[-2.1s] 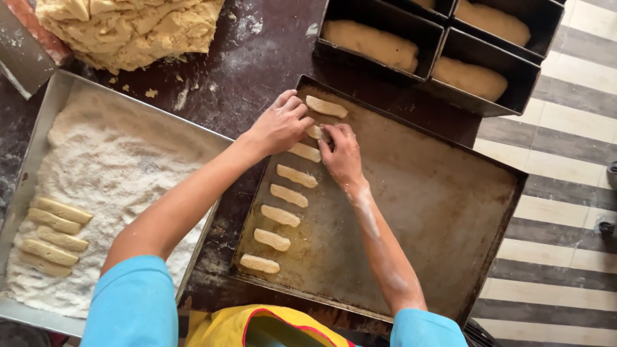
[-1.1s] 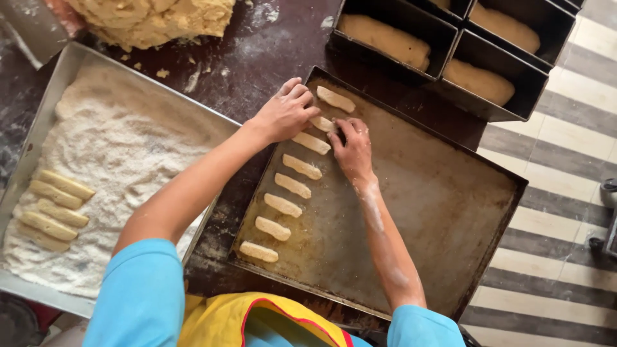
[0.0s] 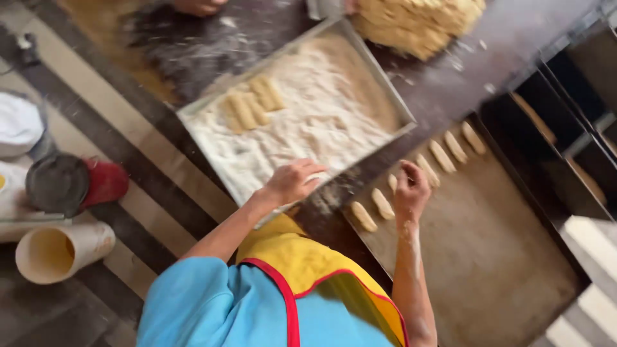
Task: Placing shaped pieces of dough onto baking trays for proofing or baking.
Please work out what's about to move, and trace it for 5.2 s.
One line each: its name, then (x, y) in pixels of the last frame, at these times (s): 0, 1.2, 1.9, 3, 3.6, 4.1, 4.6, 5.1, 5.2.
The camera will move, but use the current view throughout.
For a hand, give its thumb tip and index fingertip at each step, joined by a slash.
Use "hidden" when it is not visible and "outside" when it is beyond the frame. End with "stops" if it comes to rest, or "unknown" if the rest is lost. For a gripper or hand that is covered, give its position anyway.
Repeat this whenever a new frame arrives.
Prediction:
crumb-coated dough strip: (242, 112) (293, 131) (373, 238) (382, 242) (380, 243) (381, 244) (364, 250) stops
crumb-coated dough strip: (231, 117) (214, 127) (313, 174) (410, 233) (393, 231) (399, 234) (391, 235) (377, 241) (377, 241)
left hand: (318, 180)/(325, 169) (207, 118)/(209, 117) (319, 165)/(321, 163) (371, 236)/(382, 233) (384, 219)/(393, 222) (373, 237)/(379, 233) (377, 229)/(388, 224) (361, 213)/(368, 205) (311, 173)/(312, 159)
right hand: (404, 170)/(404, 162) (295, 126)/(298, 121) (378, 245)/(384, 237) (380, 253)/(391, 245) (395, 242)/(405, 231) (381, 253)/(392, 243) (391, 249)/(404, 240) (389, 231)/(392, 223) (363, 204)/(365, 196)

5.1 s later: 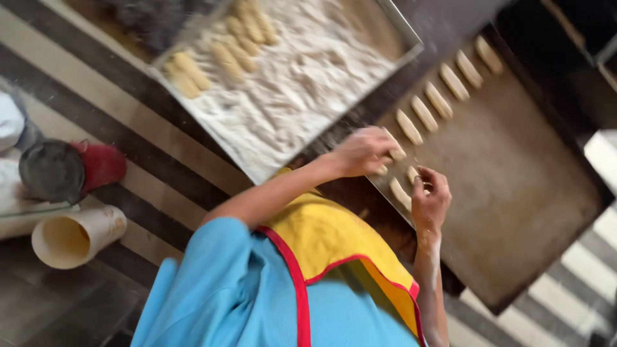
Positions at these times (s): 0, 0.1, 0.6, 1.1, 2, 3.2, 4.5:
crumb-coated dough strip: (228, 62) (228, 62) (225, 68) (227, 81) (408, 171) (416, 177) (416, 177)
crumb-coated dough strip: (181, 80) (181, 80) (177, 97) (168, 82) (171, 91) (448, 170) (439, 160)
left hand: (388, 162)/(394, 153) (330, 128)/(329, 113) (169, 98)/(165, 88) (147, 80)/(128, 80) (165, 88)/(155, 86) (452, 169)/(463, 172) (407, 166)/(418, 150)
right hand: (419, 176)/(421, 168) (390, 152)/(390, 144) (212, 74)/(207, 63) (206, 81)/(219, 77) (417, 188)/(420, 176) (455, 222)/(463, 213) (430, 167)/(432, 156)

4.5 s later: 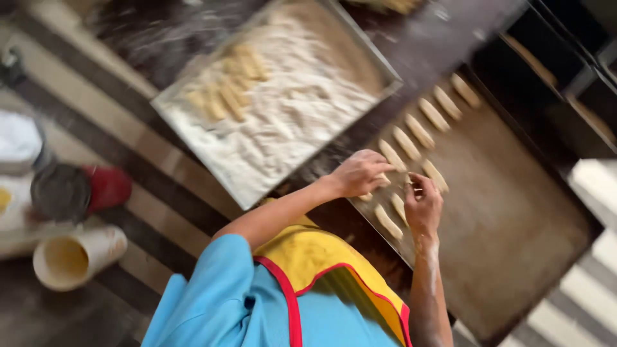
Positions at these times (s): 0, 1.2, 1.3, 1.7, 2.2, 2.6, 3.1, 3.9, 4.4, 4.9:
crumb-coated dough strip: hidden (198, 114) (204, 112) (304, 151) (440, 167) (438, 158) (437, 168) (437, 168) (440, 171) (435, 179)
crumb-coated dough strip: hidden (181, 129) (187, 136) (203, 137) (325, 120) (430, 114) (470, 156) (458, 153) stops
left hand: (385, 183)/(393, 168) (171, 115)/(172, 118) (166, 120)/(174, 124) (182, 125)/(196, 124) (321, 113)/(321, 103) (432, 123)/(430, 104) (442, 140)/(474, 132) (446, 150)/(453, 144) (436, 165)/(446, 157) (422, 159)/(434, 148)
right hand: (406, 184)/(408, 173) (204, 124)/(206, 121) (205, 134)/(210, 129) (309, 143)/(305, 139) (448, 180)/(450, 169) (440, 164)/(443, 150) (476, 179)/(482, 173) (458, 161)/(468, 153) (449, 177)/(457, 165) (466, 154)/(473, 148)

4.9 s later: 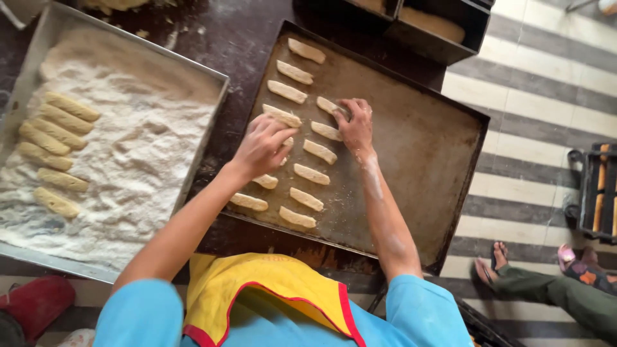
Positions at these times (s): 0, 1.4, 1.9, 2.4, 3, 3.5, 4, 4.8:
crumb-coated dough strip: (331, 107) (327, 125) stops
crumb-coated dough strip: (63, 179) (86, 214) (169, 220) (272, 227) (341, 101) (326, 91) (324, 89) (337, 89)
crumb-coated dough strip: (56, 202) (83, 229) hidden hidden (125, 218) (142, 202) (223, 149) (350, 74)
left hand: (290, 148)/(295, 132) (89, 220)/(78, 228) (92, 226)/(93, 223) unknown
right hand: (337, 112)/(341, 102) (77, 220)/(77, 205) (63, 216)/(62, 206) (278, 231)/(274, 206) (348, 111)/(354, 91) (326, 102)/(329, 84) (329, 103)/(329, 82) (359, 95)/(367, 81)

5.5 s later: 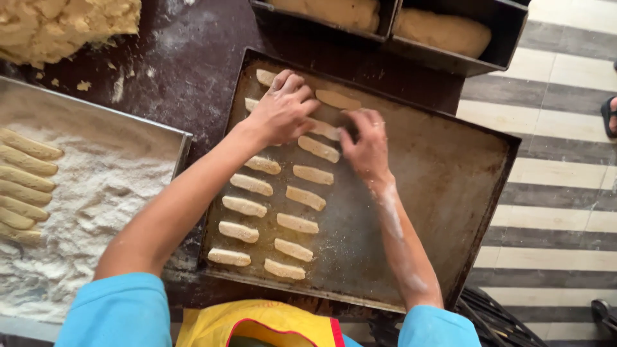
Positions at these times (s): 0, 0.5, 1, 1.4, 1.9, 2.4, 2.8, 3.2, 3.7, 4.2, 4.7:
crumb-coated dough strip: (306, 198) (306, 198) (306, 198) (306, 198) (298, 199) (315, 180) stops
crumb-coated dough strip: (313, 174) (313, 174) (313, 174) (305, 181) (299, 193) stops
crumb-coated dough strip: (318, 148) (318, 148) (310, 153) (306, 164) stops
crumb-coated dough strip: (326, 129) (319, 130) (310, 144) stops
crumb-coated dough strip: (14, 218) (14, 218) (14, 218) (14, 218) (14, 218) (14, 218) (14, 218) (14, 218) (38, 211) outside (293, 288)
crumb-coated dough strip: (19, 234) (19, 234) (19, 234) (19, 234) (19, 234) (19, 234) (19, 234) (19, 234) (35, 224) (33, 241) (13, 248)
left hand: (310, 119)/(314, 102) (307, 133)/(310, 121) (294, 160)/(296, 145) (289, 190)/(293, 176) (280, 213)/(286, 198) (224, 253)/(223, 239) (110, 334)/(99, 325) (64, 294)/(45, 283) (44, 226)/(35, 220) (38, 239)/(24, 235) (19, 240)/outside
right hand: (339, 129)/(348, 110) (329, 141)/(333, 125) (321, 166)/(322, 150) (311, 194)/(313, 177) (303, 219)/(303, 203) (294, 237)/(298, 220) (176, 271)/(170, 263) (48, 237)/(40, 230) (48, 213)/(50, 197) (11, 224)/(13, 213) (306, 275)/(309, 259)

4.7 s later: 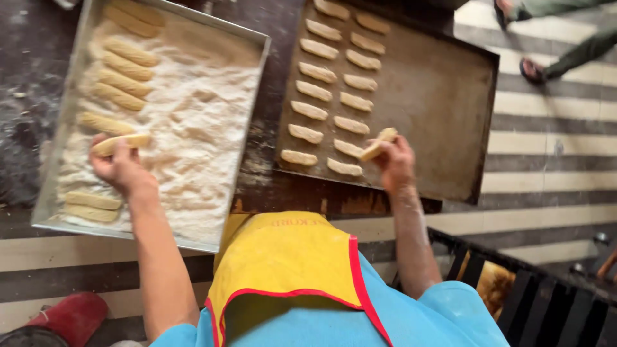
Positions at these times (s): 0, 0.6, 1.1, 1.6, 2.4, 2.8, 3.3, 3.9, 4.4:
crumb-coated dough strip: (378, 145) (407, 158) (411, 150) (406, 157) stops
crumb-coated dough strip: (121, 144) (182, 138) (317, 109) (427, 127) (411, 135) (404, 141) (398, 140) (403, 144) (401, 145)
left hand: (126, 137)/(108, 132) (165, 131)/(170, 127) (317, 102)/(305, 93) (409, 135)/(426, 116) (394, 130)/(409, 122) (393, 143)/(399, 136) (385, 140)/(393, 129) (378, 142)/(382, 129) (386, 148)/(391, 138)
right hand: (383, 142)/(381, 133) (415, 164)/(413, 153) (406, 158)/(405, 144) (437, 157)/(437, 148) (411, 145)/(417, 131) (409, 148)/(409, 136) (405, 149)/(407, 136) (406, 153)/(407, 136) (410, 151)/(409, 140)

